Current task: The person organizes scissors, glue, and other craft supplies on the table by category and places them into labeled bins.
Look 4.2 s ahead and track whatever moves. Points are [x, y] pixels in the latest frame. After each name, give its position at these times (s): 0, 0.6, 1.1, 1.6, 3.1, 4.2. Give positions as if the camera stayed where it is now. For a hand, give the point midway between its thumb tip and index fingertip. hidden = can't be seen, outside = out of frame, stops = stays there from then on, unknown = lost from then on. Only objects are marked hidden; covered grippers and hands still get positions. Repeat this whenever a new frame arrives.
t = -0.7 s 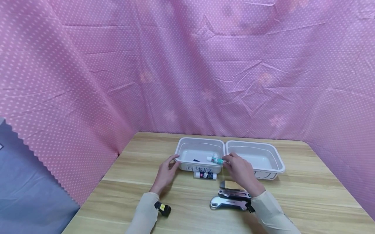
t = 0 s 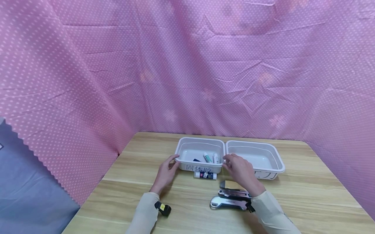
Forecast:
dark blue and white glue stick: [206, 175] [206, 175] [206, 175] [205, 175] [204, 188] [206, 183]
right hand: [220, 163] [218, 164] [211, 172] [209, 179] [205, 188] [205, 184]

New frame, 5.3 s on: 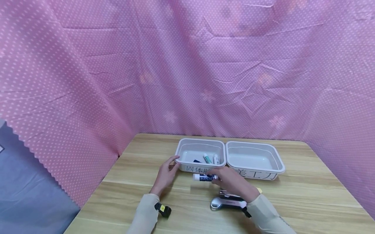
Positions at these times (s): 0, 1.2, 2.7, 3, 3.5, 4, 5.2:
dark blue and white glue stick: [206, 177] [210, 167] [218, 159] [218, 159] [217, 161] [218, 162] [212, 162]
right hand: [206, 179] [210, 168] [218, 161] [218, 160] [218, 162] [218, 162] [230, 178]

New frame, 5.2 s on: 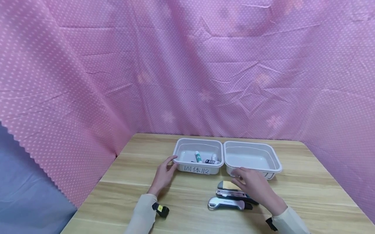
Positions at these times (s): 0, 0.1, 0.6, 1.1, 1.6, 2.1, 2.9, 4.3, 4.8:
white and gray utility knife: [227, 204] [227, 204] [227, 204] [227, 204] [227, 204] [227, 204] [231, 198] [238, 178] [239, 172]
right hand: [228, 178] [228, 181] [228, 198] [231, 205] [230, 208] [229, 205] [233, 199] [240, 181] [240, 174]

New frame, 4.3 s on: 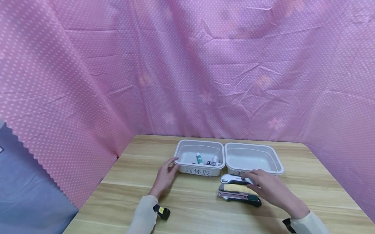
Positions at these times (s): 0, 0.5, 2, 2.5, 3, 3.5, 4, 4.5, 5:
white and gray utility knife: [240, 180] [240, 173] [242, 157] [242, 156] [244, 159] [247, 161] [247, 164] [245, 168] [245, 168]
right hand: [241, 183] [242, 175] [246, 160] [245, 159] [247, 159] [249, 159] [248, 162] [249, 160] [245, 162]

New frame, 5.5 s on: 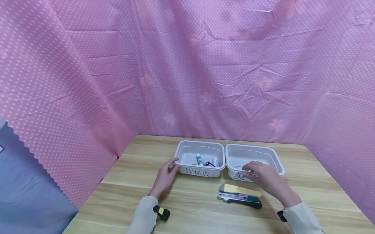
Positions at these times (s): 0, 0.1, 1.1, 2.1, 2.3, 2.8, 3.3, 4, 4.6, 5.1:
black and green utility knife: [240, 199] [240, 199] [240, 199] [239, 200] [238, 200] [238, 200] [234, 193] [231, 179] [228, 169] [233, 162]
right hand: [240, 172] [239, 175] [237, 198] [238, 203] [237, 204] [235, 203] [233, 195] [230, 181] [227, 170] [232, 164]

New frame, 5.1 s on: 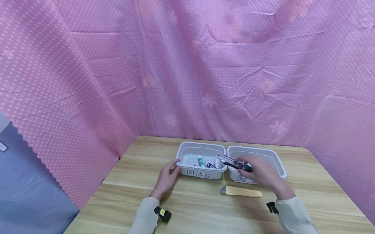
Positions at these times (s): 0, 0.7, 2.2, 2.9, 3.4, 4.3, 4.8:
black and green utility knife: [235, 163] [246, 157] [251, 161] [251, 167] stops
right hand: [234, 166] [244, 159] [251, 164] [251, 165] [251, 164] [240, 172] [231, 188]

